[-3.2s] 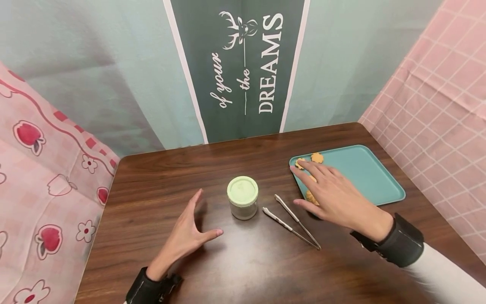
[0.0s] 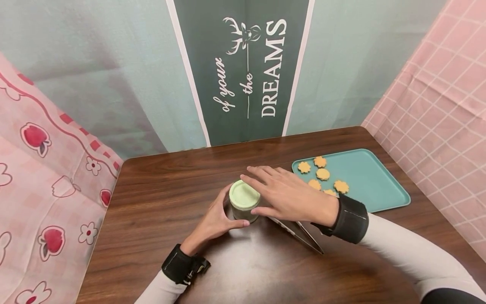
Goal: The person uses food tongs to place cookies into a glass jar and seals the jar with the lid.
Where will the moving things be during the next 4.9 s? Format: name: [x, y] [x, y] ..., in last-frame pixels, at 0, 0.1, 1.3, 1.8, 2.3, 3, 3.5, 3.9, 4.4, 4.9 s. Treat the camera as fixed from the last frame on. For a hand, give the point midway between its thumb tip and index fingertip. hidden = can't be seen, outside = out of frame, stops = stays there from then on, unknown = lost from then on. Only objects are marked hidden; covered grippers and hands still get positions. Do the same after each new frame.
left hand: [246, 204] [246, 204] [252, 203] [252, 205] [252, 205] [255, 203] stops
right hand: [251, 196] [249, 196] [242, 200] [238, 200] [238, 201] [240, 201] [241, 203] [243, 204] stops

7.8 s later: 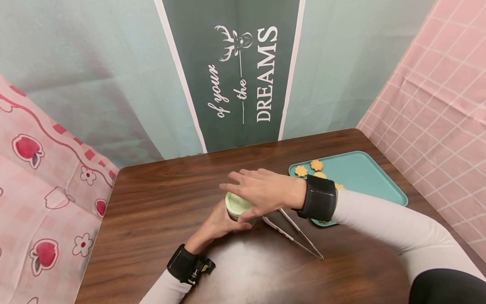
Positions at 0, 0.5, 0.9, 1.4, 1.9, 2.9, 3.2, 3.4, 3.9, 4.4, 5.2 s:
light green jar lid: [239, 201] [239, 201] [239, 202] [239, 203] [239, 202] [243, 201] [245, 201] [248, 203] [251, 211] [251, 221] [251, 239]
right hand: [234, 206] [238, 208] [239, 209] [240, 211] [240, 210] [244, 208] [247, 207] [250, 210] [252, 218] [252, 227] [252, 244]

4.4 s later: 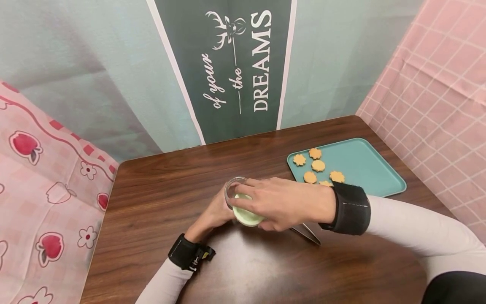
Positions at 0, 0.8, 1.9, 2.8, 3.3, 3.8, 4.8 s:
light green jar lid: [248, 210] [249, 227] [250, 247] [254, 258] stops
right hand: [248, 216] [249, 233] [252, 255] [261, 269] [260, 272] [257, 269] [261, 241]

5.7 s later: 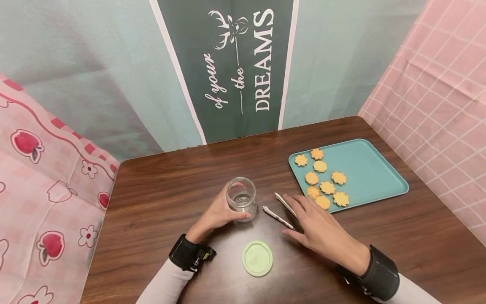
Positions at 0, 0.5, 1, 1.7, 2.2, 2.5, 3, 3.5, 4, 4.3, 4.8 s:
metal food tongs: [289, 219] [289, 219] [289, 219] [289, 219] [289, 222] [289, 224] [294, 222] [304, 204] [317, 198] [331, 192] [338, 194]
right hand: [290, 216] [298, 221] [300, 222] [301, 224] [301, 226] [302, 229] [306, 223] [319, 206] [332, 202] [344, 199] [355, 200]

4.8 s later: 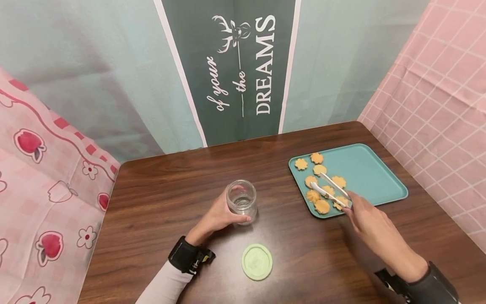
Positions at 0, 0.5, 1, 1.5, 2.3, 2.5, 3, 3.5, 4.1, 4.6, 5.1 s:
metal food tongs: [340, 196] [344, 208] [345, 215] [345, 218] [343, 217] [344, 217] [344, 217] [348, 208] [342, 196] [331, 190] [321, 187]
round yellow cookie: [322, 206] [322, 206] [322, 206] [322, 206] [322, 206] [321, 205] [323, 204] [326, 195] [318, 182] [306, 177] [296, 176]
right hand: [354, 203] [360, 213] [361, 223] [360, 226] [359, 229] [359, 229] [362, 229] [364, 215] [361, 203] [350, 198] [339, 194]

